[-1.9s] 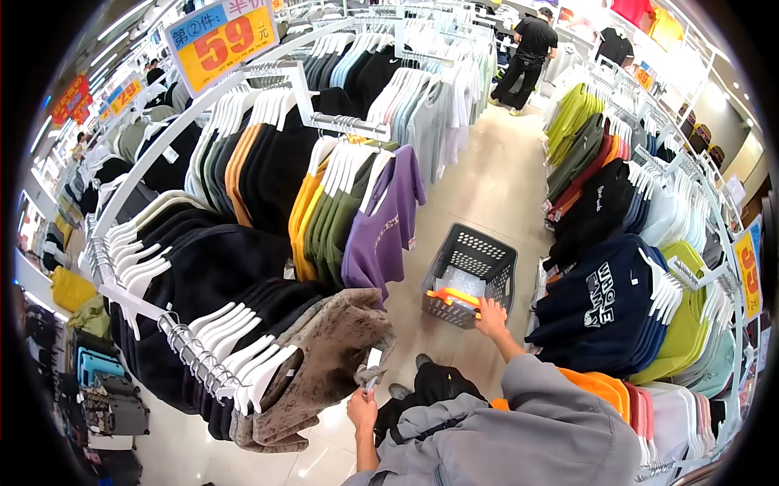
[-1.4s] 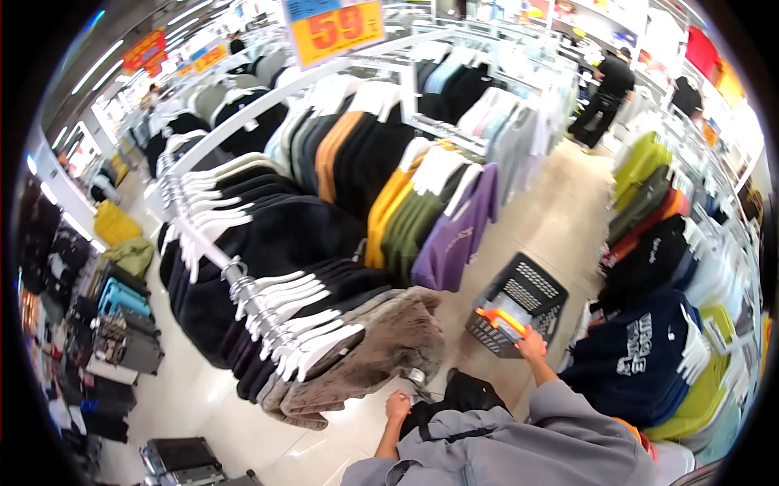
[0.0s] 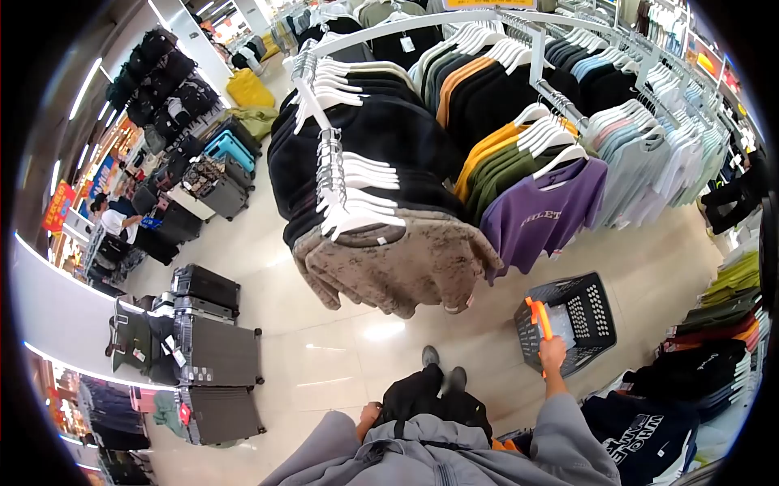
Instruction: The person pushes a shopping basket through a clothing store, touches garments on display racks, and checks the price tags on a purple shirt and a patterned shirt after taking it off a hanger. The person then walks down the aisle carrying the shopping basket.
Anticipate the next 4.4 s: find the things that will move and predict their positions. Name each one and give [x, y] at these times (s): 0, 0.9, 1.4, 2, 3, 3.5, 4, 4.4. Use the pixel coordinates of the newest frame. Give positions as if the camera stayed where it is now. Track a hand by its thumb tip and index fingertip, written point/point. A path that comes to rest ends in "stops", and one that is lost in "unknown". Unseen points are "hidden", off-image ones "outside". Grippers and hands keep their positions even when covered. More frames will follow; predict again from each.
black shopping basket with orange handle: [566, 323] [487, 371] [418, 382] [361, 358] [267, 328] [263, 288] [267, 264] [270, 248]
left hand: [383, 407]/[382, 405] [313, 436]/[316, 437] [301, 434]/[304, 436] [239, 391]/[243, 392] [200, 327]/[203, 328] [207, 297]/[210, 299] [212, 233]/[214, 235] [227, 217]/[229, 219]
right hand: [546, 341]/[550, 345] [440, 423]/[447, 419] [378, 400]/[386, 398] [320, 359]/[328, 361] [256, 323]/[262, 329] [256, 274]/[259, 280] unknown

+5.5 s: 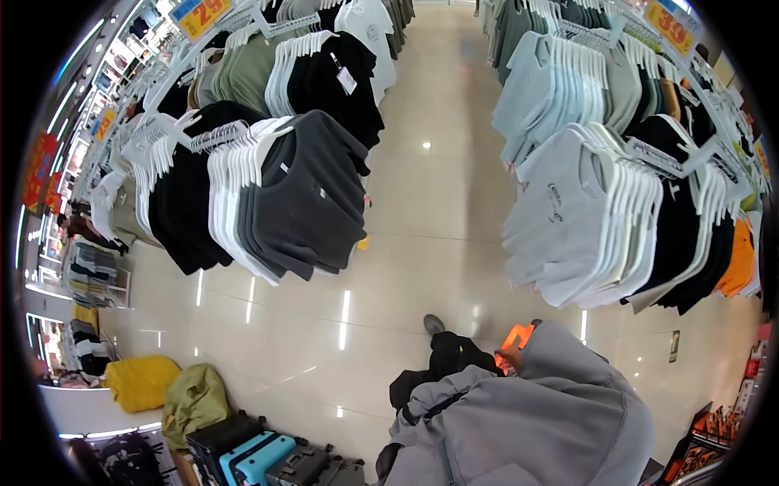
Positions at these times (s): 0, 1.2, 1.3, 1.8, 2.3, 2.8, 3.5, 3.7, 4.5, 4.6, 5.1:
black shopping basket with orange handle: [526, 340] [504, 332] [496, 323] [471, 237] [483, 212] [481, 198] [467, 117] [469, 106] [472, 77] [472, 77] [454, 68]
left hand: [402, 416]/[401, 414] [367, 222]/[370, 224] [372, 212]/[376, 214] [367, 179]/[369, 183] [398, 132]/[398, 136] [418, 94]/[418, 98] [395, 80]/[396, 83] [394, 76]/[394, 79] [415, 39]/[414, 41] [416, 35]/[416, 37] [423, 29]/[422, 31]
right hand: [494, 352]/[500, 357] [460, 331]/[468, 338] [458, 312]/[466, 319] [473, 227]/[480, 235] [481, 198]/[485, 208] [466, 176]/[468, 187] [462, 110]/[464, 119] [465, 98]/[468, 106] [473, 72]/[474, 79] [470, 70]/[470, 77] [443, 62]/[441, 69]

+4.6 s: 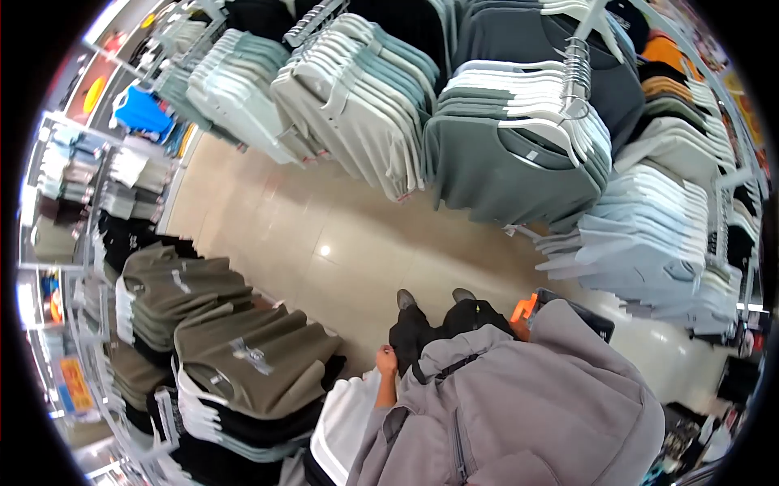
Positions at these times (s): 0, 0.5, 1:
black shopping basket with orange handle: [566, 320] [543, 338] [524, 331]
left hand: [391, 349]/[391, 348] [357, 320]/[361, 322] [358, 315]/[361, 317]
right hand: [531, 304]/[535, 306] [503, 339]/[508, 343] [520, 340]/[523, 347]

